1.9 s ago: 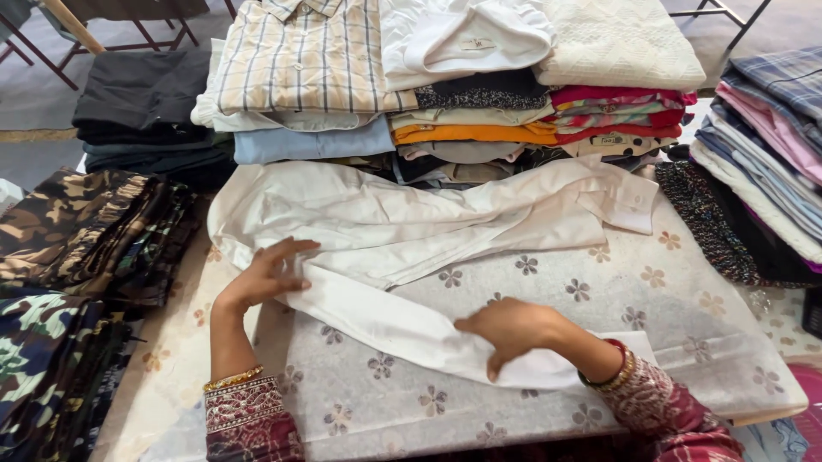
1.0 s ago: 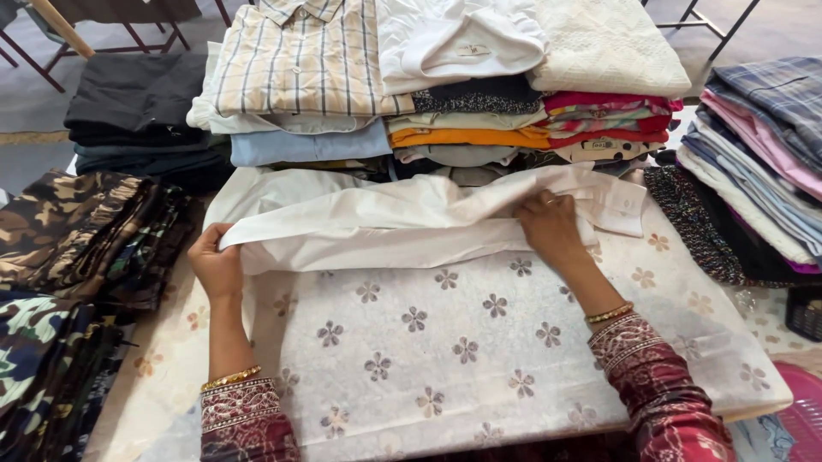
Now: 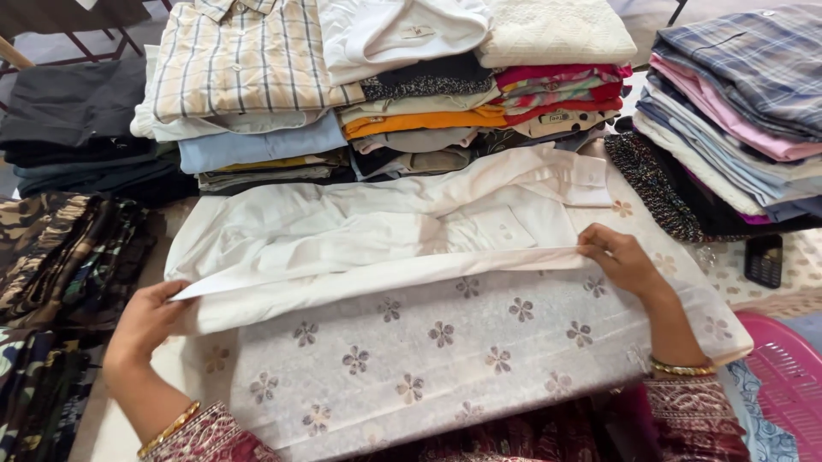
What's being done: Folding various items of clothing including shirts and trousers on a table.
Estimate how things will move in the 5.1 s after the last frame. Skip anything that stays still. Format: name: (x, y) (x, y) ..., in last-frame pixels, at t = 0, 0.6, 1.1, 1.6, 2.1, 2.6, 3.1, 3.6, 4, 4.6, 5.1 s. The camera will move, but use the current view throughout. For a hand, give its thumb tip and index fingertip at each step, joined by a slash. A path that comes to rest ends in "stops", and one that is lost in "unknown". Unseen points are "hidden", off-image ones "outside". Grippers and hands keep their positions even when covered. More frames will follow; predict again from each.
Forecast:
white long-sleeved shirt: (392, 241) (389, 272) (392, 267) (389, 261) (388, 249) (400, 246) (412, 268) (408, 281) (385, 277) (382, 277) (399, 278)
left hand: (195, 299)/(198, 291) (243, 345)/(248, 326) (232, 300)/(220, 295) (212, 288)/(211, 284) (201, 285)/(187, 267) (202, 339)/(192, 319) (200, 358)/(186, 352) (259, 274)/(269, 236) (243, 243)/(239, 230) (392, 316)/(406, 289) (275, 319)/(282, 302)
right hand: (579, 253)/(580, 253) (520, 275)/(513, 230) (521, 206)/(529, 166) (583, 335)/(568, 297) (569, 249)/(571, 217) (575, 263)/(567, 246) (613, 276)/(610, 264) (553, 241)/(538, 196) (529, 181)/(532, 156) (456, 339)/(432, 303) (561, 268)/(558, 243)

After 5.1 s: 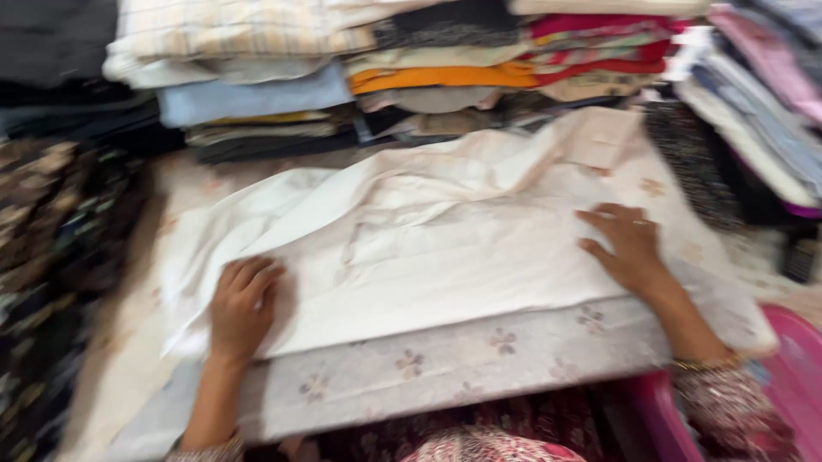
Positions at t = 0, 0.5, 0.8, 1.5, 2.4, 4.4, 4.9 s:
white long-sleeved shirt: (405, 246) (426, 236) (431, 224) (426, 229) (425, 246) (416, 247) (401, 256)
left hand: (271, 285)/(279, 268) (231, 290)/(211, 289) (232, 263)/(215, 267) (183, 302)/(177, 302) (277, 339)/(253, 291) (181, 348)/(183, 343) (184, 374)/(185, 362)
right hand: (582, 244)/(581, 215) (592, 231)/(608, 227) (605, 227)/(620, 221) (634, 259)/(644, 238) (594, 251)/(593, 212) (602, 241)/(602, 231) (622, 257)/(622, 246)

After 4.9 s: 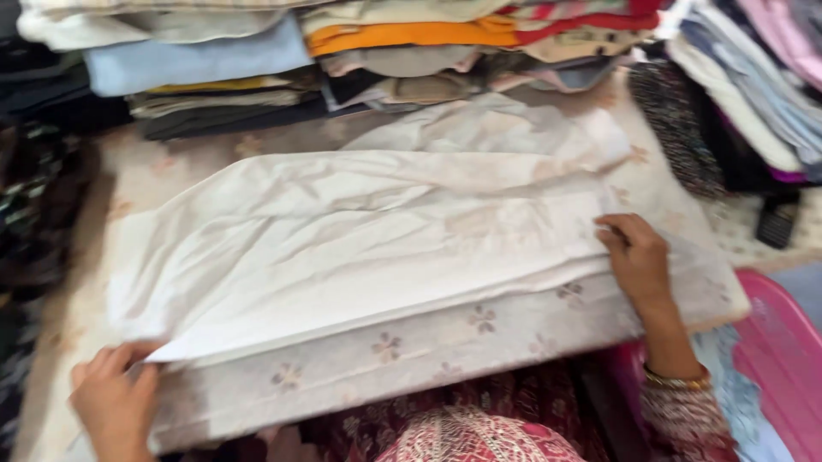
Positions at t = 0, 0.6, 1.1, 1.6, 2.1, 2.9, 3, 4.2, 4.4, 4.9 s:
white long-sleeved shirt: (379, 237) (359, 245) (353, 238) (367, 243) (361, 241) (351, 245) (354, 244) (388, 237) (385, 233) (364, 234)
left hand: (152, 365)/(152, 353) (370, 289)/(371, 245) (305, 278)/(292, 233) (312, 243)/(304, 236) (342, 213)/(345, 192) (324, 203)/(330, 195) (305, 211)/(305, 201) (230, 221)/(180, 177) (153, 203)/(110, 177) (148, 198)/(110, 178)
right hand: (602, 234)/(602, 222) (471, 292)/(451, 241) (568, 233)/(587, 178) (581, 217)/(597, 173) (556, 166)/(554, 142) (451, 151)/(431, 142) (467, 129)/(450, 119) (470, 129)/(460, 108) (499, 118)/(489, 98) (543, 94)/(536, 82)

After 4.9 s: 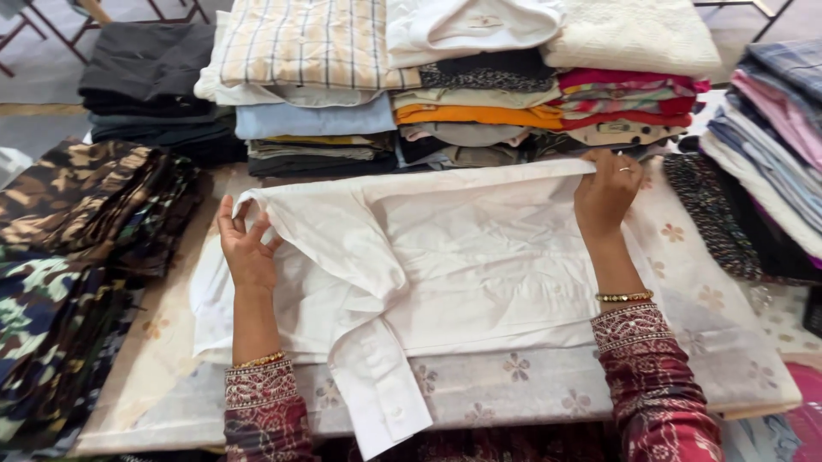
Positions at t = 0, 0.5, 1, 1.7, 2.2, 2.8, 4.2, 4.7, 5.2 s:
white long-sleeved shirt: (421, 269) (418, 273) (415, 283) (435, 272) (429, 275) (422, 274) (431, 284) (451, 274) (452, 275)
left hand: (255, 214)/(229, 195) (273, 230)/(231, 201) (267, 231)/(272, 229) (288, 251)/(246, 205) (351, 229)/(340, 192) (342, 239)/(318, 205) (341, 283)/(353, 262) (296, 232)/(305, 212) (318, 251)/(315, 222)
right hand: (593, 172)/(587, 161) (622, 218)/(617, 216) (590, 225)/(602, 198) (614, 190)/(627, 189) (465, 262)/(456, 223) (562, 218)/(571, 186) (617, 240)/(585, 230) (460, 412)/(400, 383) (443, 443)/(426, 423)

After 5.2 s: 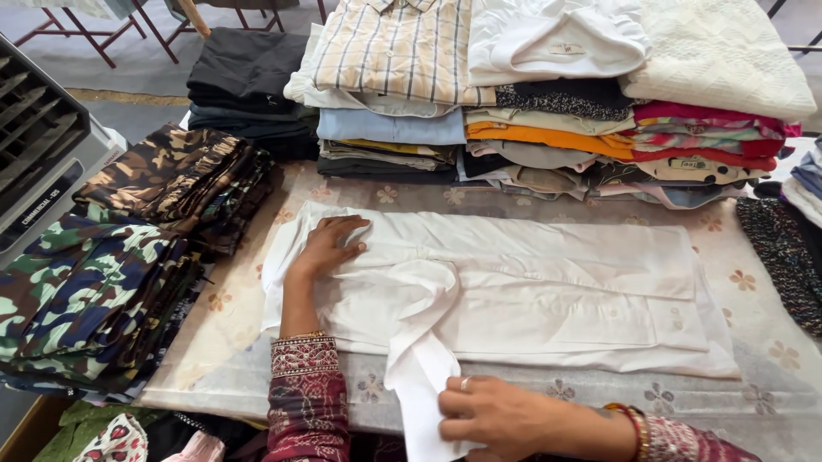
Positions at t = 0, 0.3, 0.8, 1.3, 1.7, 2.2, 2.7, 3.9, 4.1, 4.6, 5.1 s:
white long-sleeved shirt: (495, 290) (486, 286) (479, 287) (486, 295) (473, 293) (470, 287) (480, 287) (482, 289) (473, 283) (460, 279) (467, 278)
left hand: (366, 250)/(366, 222) (355, 234)/(359, 221) (346, 272)/(351, 247) (345, 239)/(343, 232) (350, 228)/(345, 225) (342, 230)/(309, 200) (352, 230)/(335, 189) (354, 231)/(335, 200) (350, 227)/(332, 196) (367, 285)/(356, 280) (420, 284)/(404, 266)
right hand: (470, 455)/(455, 432) (653, 361)/(668, 338) (657, 299)/(643, 247) (705, 258)/(708, 254) (677, 244)/(681, 246) (681, 268)/(704, 249) (690, 257)/(713, 230) (633, 248)/(643, 218) (635, 243)/(646, 213) (677, 311)/(686, 290) (665, 315)/(694, 264)

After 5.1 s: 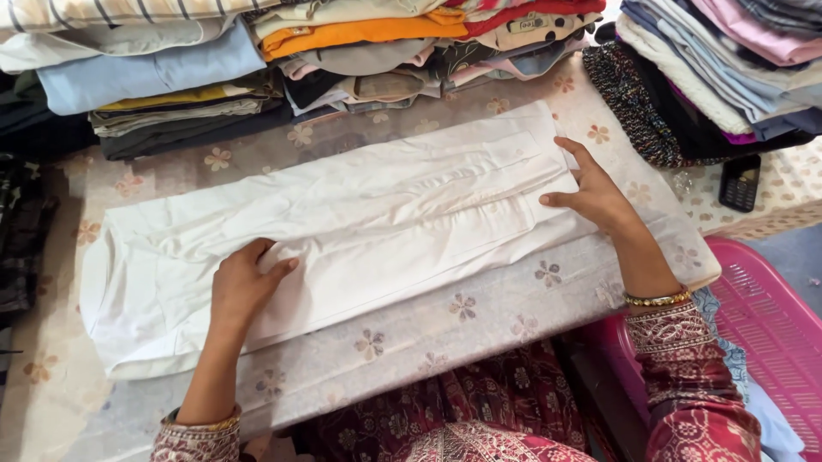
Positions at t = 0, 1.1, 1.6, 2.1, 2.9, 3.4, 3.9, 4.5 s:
white long-sleeved shirt: (344, 237) (349, 230) (348, 237) (344, 232) (318, 244) (290, 254) (308, 239) (228, 280)
left hand: (295, 263)/(272, 249) (258, 255)/(243, 221) (406, 239)/(400, 197) (459, 214)/(469, 182) (441, 193)/(439, 167) (451, 203)/(436, 152) (450, 202)/(438, 169) (209, 259)/(233, 224)
right hand: (541, 204)/(555, 144) (554, 187)/(576, 125) (481, 204)/(474, 166) (542, 172)/(572, 117) (455, 204)/(445, 131) (424, 258)/(411, 205) (473, 206)/(487, 153) (312, 322)/(272, 243)

